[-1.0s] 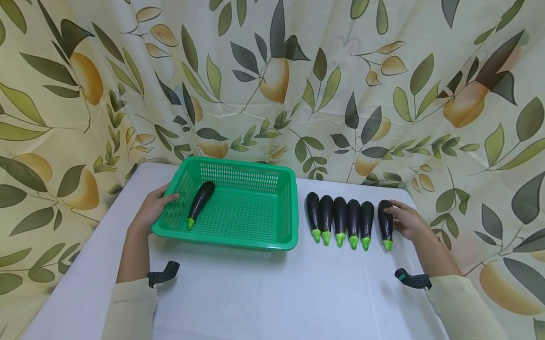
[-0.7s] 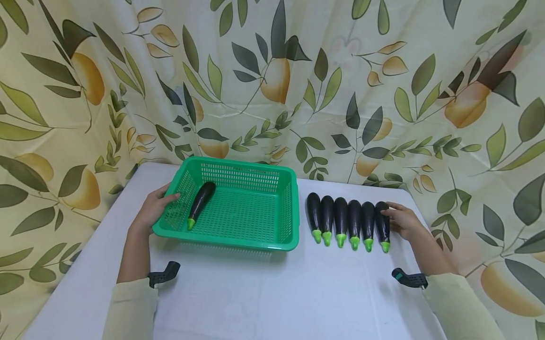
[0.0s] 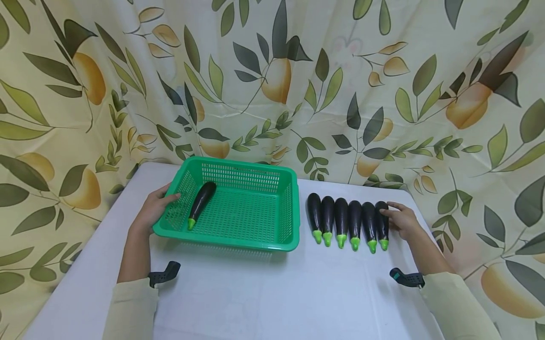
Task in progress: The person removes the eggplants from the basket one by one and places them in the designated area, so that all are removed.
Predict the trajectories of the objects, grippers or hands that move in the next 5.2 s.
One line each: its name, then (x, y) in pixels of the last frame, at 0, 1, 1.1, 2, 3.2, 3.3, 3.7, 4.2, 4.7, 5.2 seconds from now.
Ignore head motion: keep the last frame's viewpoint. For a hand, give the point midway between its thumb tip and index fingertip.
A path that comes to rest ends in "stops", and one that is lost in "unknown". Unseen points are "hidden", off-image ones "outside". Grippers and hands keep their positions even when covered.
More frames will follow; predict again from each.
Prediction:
right hand: (395, 206) (399, 205) (399, 204) (373, 185) (299, 174) (295, 174) (280, 175) (267, 172) (256, 175) (247, 181)

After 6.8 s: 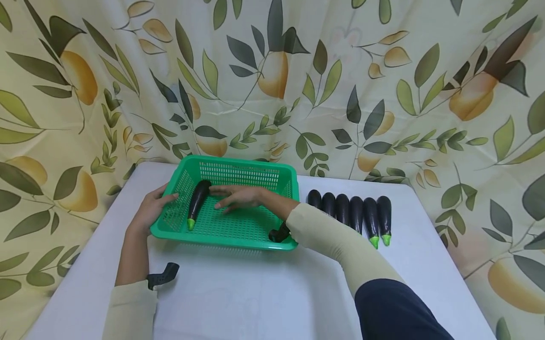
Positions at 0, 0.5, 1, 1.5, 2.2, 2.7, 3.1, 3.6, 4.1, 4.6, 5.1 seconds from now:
dark purple eggplant with green stem: (198, 201) (198, 203) (194, 208) (198, 207) (229, 196) (247, 196) (260, 192) (285, 188) (313, 188) (342, 192) (371, 198)
right hand: (224, 196) (216, 190) (209, 196) (210, 192) (235, 179) (255, 179) (270, 174) (295, 170) (324, 169) (355, 174) (384, 181)

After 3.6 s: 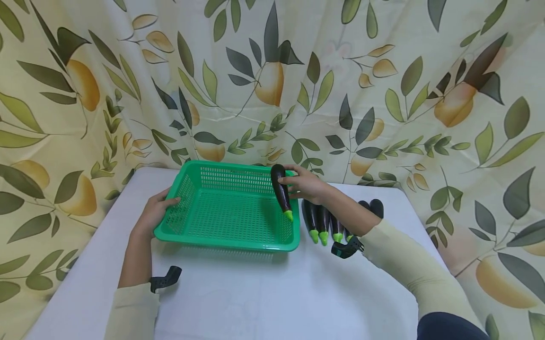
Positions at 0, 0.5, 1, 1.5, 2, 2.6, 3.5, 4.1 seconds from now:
dark purple eggplant with green stem: (281, 191) (308, 191) (336, 194) (363, 200) (383, 205) (392, 216) (392, 223) (390, 222)
right hand: (291, 174) (318, 173) (348, 177) (375, 184) (398, 190) (407, 202) (406, 209) (404, 213)

